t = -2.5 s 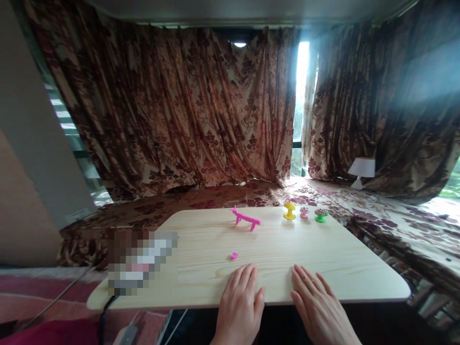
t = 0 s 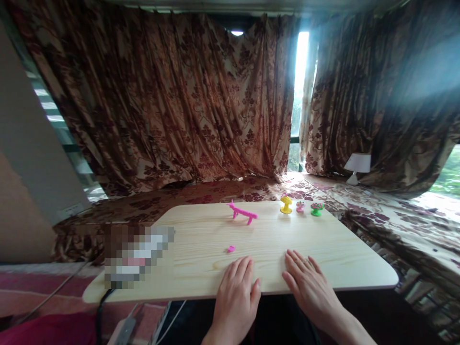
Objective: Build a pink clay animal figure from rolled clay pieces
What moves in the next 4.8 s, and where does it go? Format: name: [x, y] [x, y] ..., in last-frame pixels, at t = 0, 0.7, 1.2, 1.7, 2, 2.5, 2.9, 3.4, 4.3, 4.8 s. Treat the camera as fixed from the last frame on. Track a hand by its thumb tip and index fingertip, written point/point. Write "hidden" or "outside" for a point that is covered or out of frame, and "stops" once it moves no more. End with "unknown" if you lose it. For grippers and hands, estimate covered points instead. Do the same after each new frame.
small pink clay piece: hidden [266, 276] [262, 277] [272, 272] [276, 270] [282, 266] [284, 273] [285, 275] [287, 279] [285, 275]
left hand: [256, 282]/[256, 262] [260, 273]/[273, 273] [258, 276]/[266, 276] [231, 262]/[262, 252] [220, 261]/[257, 247] [262, 290]/[258, 265] [261, 298]/[258, 269] [261, 299]/[258, 268] [264, 299]/[254, 268] [263, 298]/[255, 268]
right hand: [289, 280]/[286, 260] [270, 281]/[266, 275] [268, 284]/[261, 272] [264, 297]/[249, 287] [258, 307]/[242, 288] [285, 267]/[274, 264] [308, 292]/[283, 271] [312, 301]/[285, 275] [312, 305]/[285, 278] [313, 306]/[285, 279]

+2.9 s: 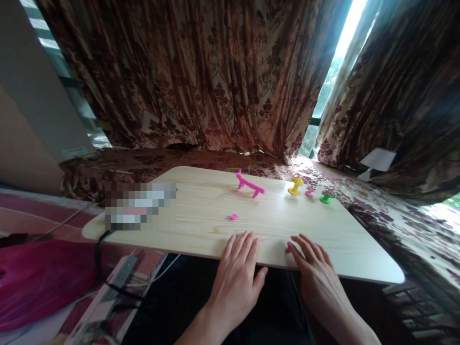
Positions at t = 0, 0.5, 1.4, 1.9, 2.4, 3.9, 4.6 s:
small pink clay piece: [288, 249] [289, 251] [291, 256] [289, 252] [288, 248] [293, 250] [296, 255]
left hand: [263, 268]/[263, 240] [261, 269]/[264, 240] [266, 270]/[259, 239] [265, 269]/[260, 239] [265, 268]/[260, 238] [286, 251]/[293, 248] [283, 250]/[292, 245]
right hand: [312, 272]/[288, 248] [314, 281]/[290, 251] [314, 284]/[289, 254] [316, 286]/[289, 255] [313, 277]/[289, 249] [322, 278]/[295, 250] [324, 283]/[296, 254]

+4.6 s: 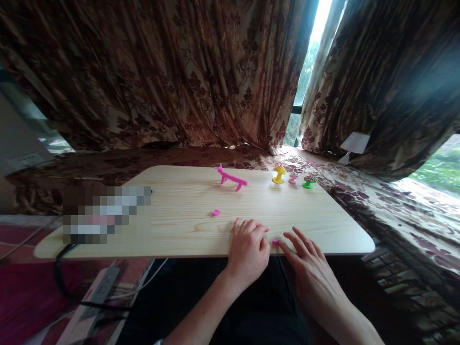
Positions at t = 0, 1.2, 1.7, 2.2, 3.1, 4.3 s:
left hand: [264, 241]/[273, 234] [263, 240]/[273, 234] [269, 241]/[275, 236] [273, 242]/[274, 243] [273, 244]/[277, 239] [265, 239]/[277, 231]

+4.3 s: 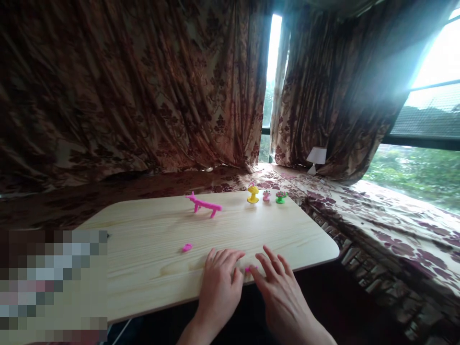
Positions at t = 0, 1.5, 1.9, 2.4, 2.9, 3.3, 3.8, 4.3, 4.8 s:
left hand: [235, 268]/[247, 257] [230, 275]/[244, 261] [231, 274]/[243, 264] [241, 275]/[246, 269] [240, 274]/[245, 275] [240, 274]/[245, 275] [240, 274]/[244, 275] [232, 266]/[243, 259] [242, 277]/[247, 270]
right hand: [267, 292]/[248, 269] [271, 290]/[246, 270] [272, 285]/[246, 269] [272, 292]/[247, 272] [281, 292]/[254, 271] [276, 291]/[250, 271] [276, 288]/[252, 270] [274, 292]/[251, 272] [270, 295]/[252, 274]

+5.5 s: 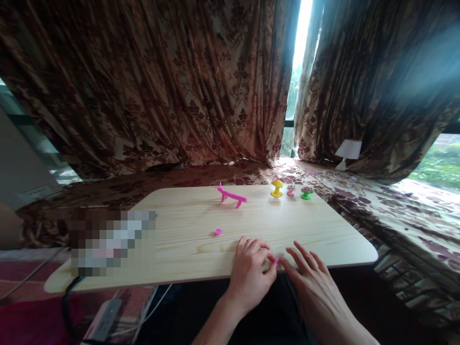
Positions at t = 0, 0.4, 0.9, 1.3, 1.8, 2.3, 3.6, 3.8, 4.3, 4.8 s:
small pink clay piece: [277, 262] [274, 262] [279, 262] [254, 259] [248, 259] [251, 262] stops
left hand: [274, 263]/[277, 265] [274, 265]/[278, 262] [273, 263]/[275, 264] [247, 259]/[251, 259] [243, 262]/[249, 260] [246, 264]/[250, 261] [234, 252]/[243, 247] [235, 253]/[244, 248] [238, 257]/[247, 252] [242, 262]/[248, 264]
right hand: [297, 283]/[278, 260] [296, 283]/[277, 260] [303, 285]/[283, 262] [285, 279]/[260, 256] [271, 281]/[254, 261] [267, 281]/[253, 260] [264, 283]/[249, 263] [265, 289]/[251, 266] [263, 282]/[250, 262] [276, 286]/[255, 263]

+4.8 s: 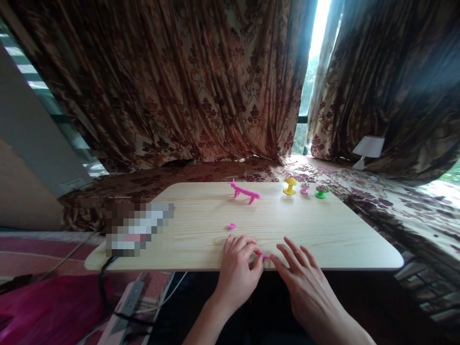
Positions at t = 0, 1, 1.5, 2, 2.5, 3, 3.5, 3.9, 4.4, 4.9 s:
right hand: [291, 282]/[269, 257] [290, 281]/[270, 257] [299, 279]/[276, 254] [303, 284]/[275, 258] [294, 285]/[276, 260] [302, 281]/[276, 257] [287, 285]/[268, 261] [288, 285]/[268, 259] [301, 284]/[273, 260] [306, 286]/[278, 259]

